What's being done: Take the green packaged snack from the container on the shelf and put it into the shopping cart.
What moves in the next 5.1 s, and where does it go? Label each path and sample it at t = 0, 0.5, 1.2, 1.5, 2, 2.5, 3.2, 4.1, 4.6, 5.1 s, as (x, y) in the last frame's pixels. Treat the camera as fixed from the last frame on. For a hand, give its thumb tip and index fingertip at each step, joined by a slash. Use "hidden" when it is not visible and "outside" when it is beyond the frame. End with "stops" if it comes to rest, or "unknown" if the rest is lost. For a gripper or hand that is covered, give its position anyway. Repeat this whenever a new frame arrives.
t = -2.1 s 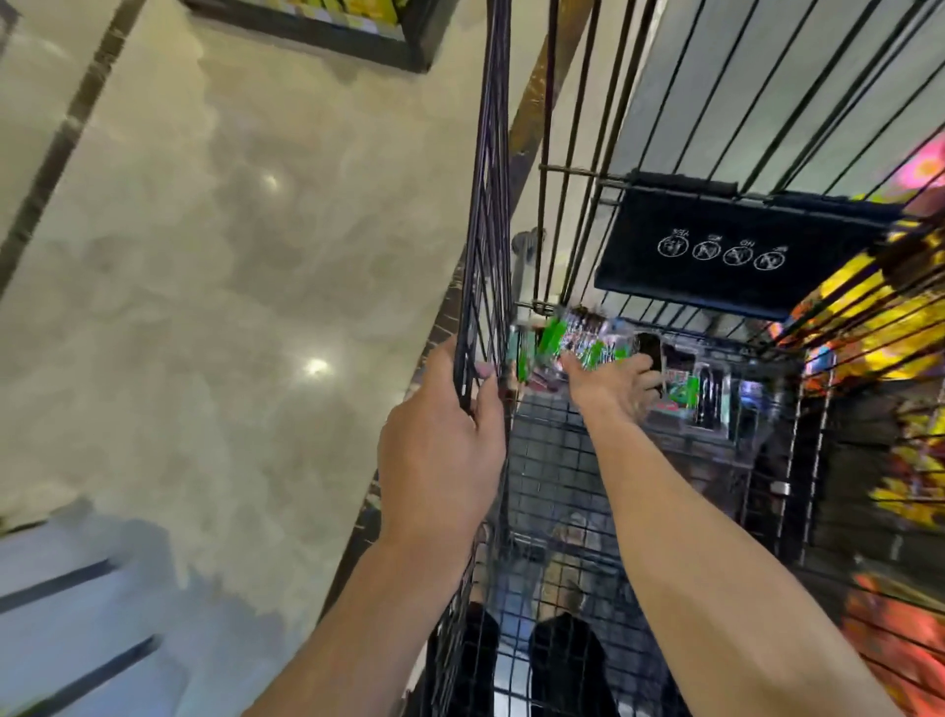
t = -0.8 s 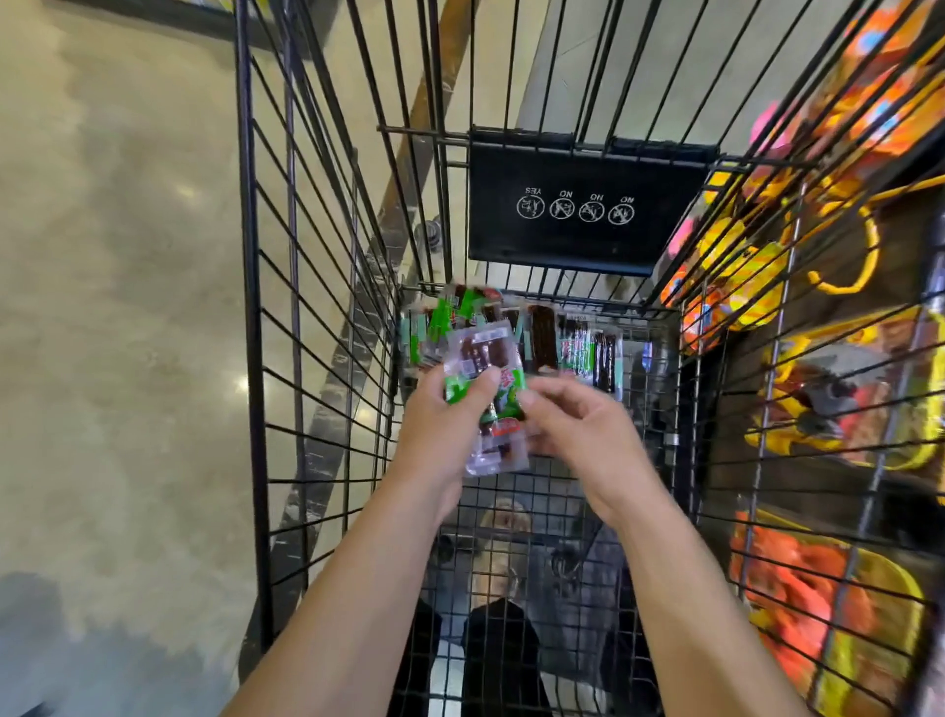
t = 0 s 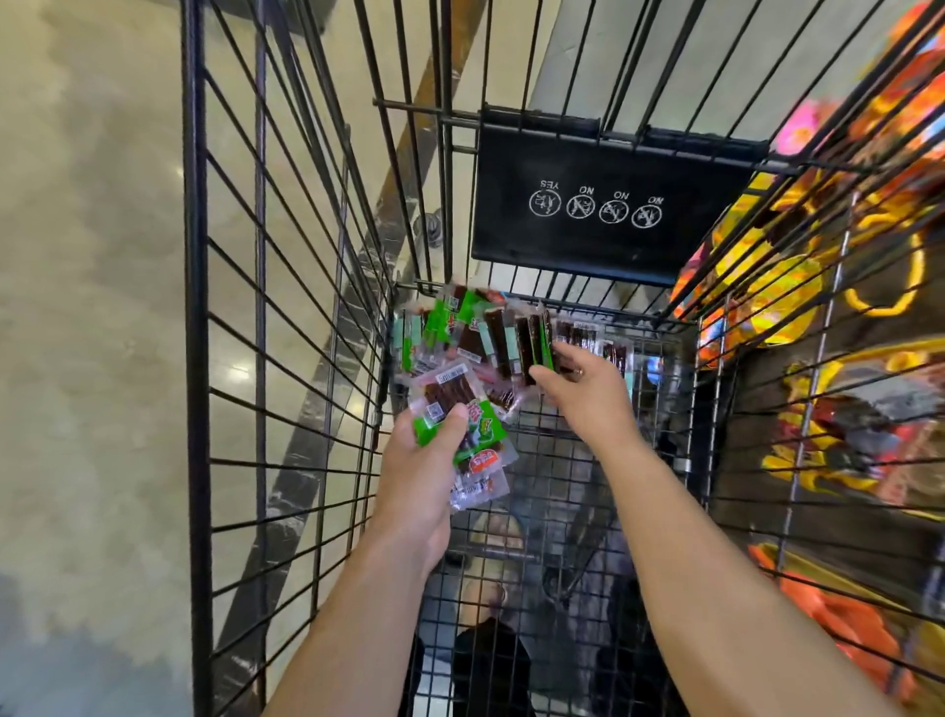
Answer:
green snack packet: hidden hidden (579, 361) (579, 363) (608, 388) hidden hidden hidden hidden hidden
left hand: (462, 408)/(457, 397) (472, 386)/(456, 367) (482, 421)/(469, 404) (483, 418)/(468, 399) (484, 418)/(465, 392) unknown
right hand: (534, 367)/(551, 343) (571, 399)/(561, 379) (574, 371)/(648, 385) (569, 384)/(629, 391) (600, 406)/(606, 402) unknown

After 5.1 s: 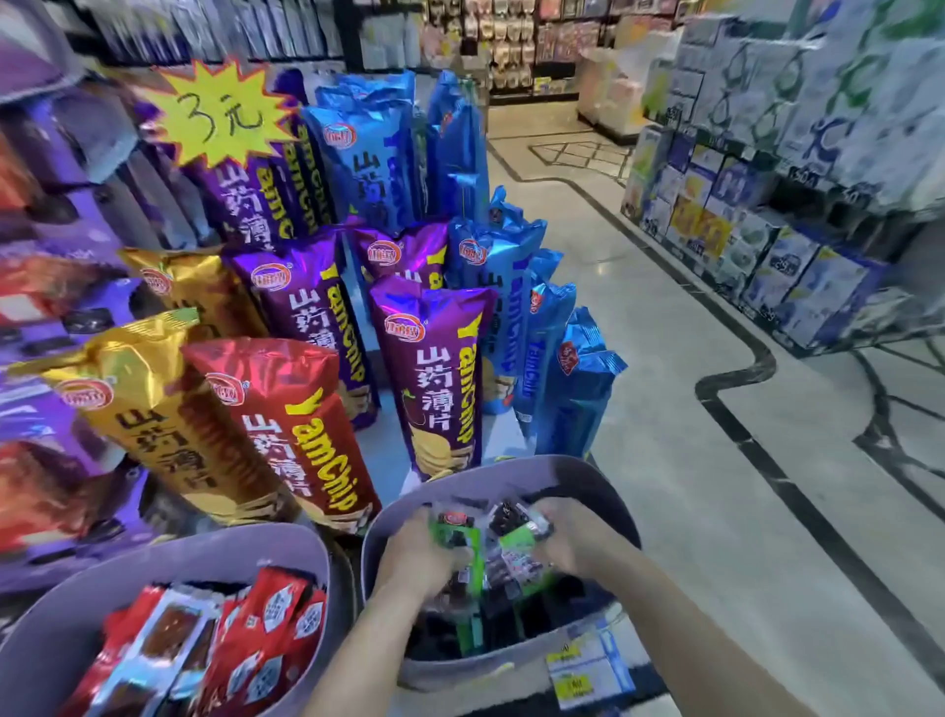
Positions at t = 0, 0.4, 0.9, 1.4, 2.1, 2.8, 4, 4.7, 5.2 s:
left hand: (471, 553)/(446, 526) (462, 542)/(421, 505) (214, 677)/(169, 628) outside unknown
right hand: (537, 557)/(540, 545) (513, 557)/(527, 502) (352, 619)/(368, 544) outside unknown

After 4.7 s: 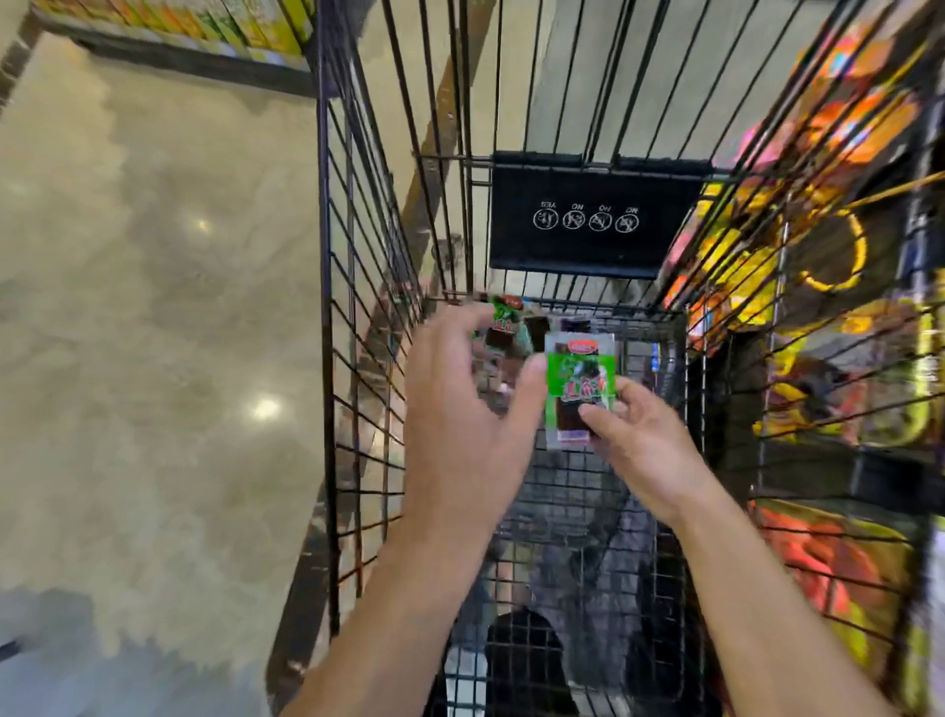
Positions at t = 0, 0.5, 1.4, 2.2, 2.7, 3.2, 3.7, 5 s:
bunch of green snack packets: (580, 387) (492, 416) (491, 410) (482, 431) (472, 431) (469, 428) (476, 435) (497, 408)
green snack packet: hidden hidden hidden hidden hidden hidden (525, 342) (688, 368)
left hand: (542, 354)/(497, 300) (500, 398)/(498, 392) (497, 373)/(490, 377) (493, 418)/(476, 407) (479, 414)/(459, 403) (458, 391)/(465, 395) (484, 412)/(466, 407) (525, 390)/(500, 362)
right hand: (578, 410)/(578, 386) (546, 365)/(566, 358) (576, 377)/(567, 380) (580, 367)/(596, 365) (498, 343)/(520, 339) (512, 391)/(513, 368) (502, 340)/(533, 334) (652, 393)/(662, 368)

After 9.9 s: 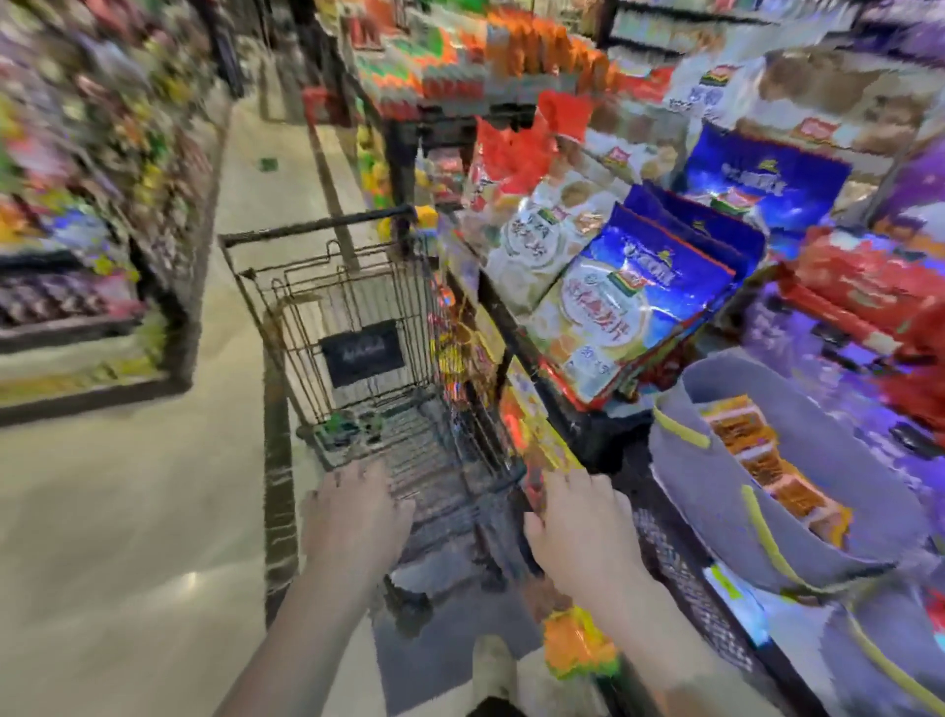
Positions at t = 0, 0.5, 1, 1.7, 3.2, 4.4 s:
bunch of green snack packets: hidden hidden (347, 379) (365, 422) (372, 415) (360, 458)
left hand: (415, 489)/(383, 461) (312, 401)/(283, 399) (305, 378)/(283, 389) (287, 391)/(292, 388) (374, 412)/(374, 416) (357, 455)/(358, 460)
right hand: (526, 512)/(547, 487) (389, 383)/(401, 372) (360, 394)/(374, 389) (358, 426)/(390, 427) (376, 426)/(374, 411) (360, 417)/(358, 417)

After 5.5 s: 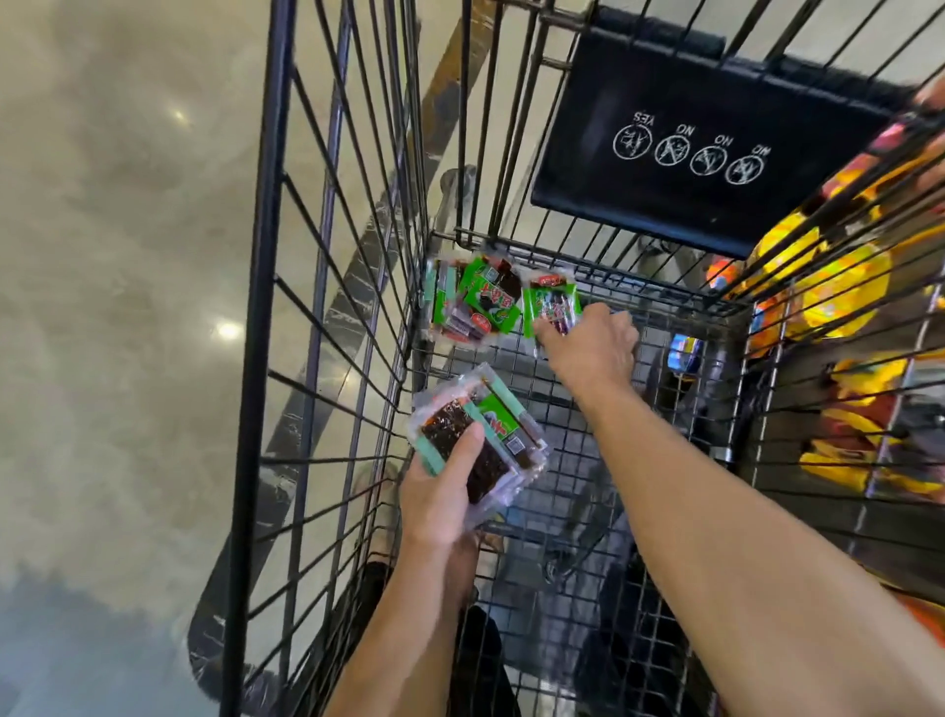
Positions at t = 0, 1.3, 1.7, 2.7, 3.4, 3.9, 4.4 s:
bunch of green snack packets: (478, 441) (743, 478) hidden hidden hidden hidden hidden
left hand: (481, 428)/(476, 431) (881, 513)/(709, 387) unknown

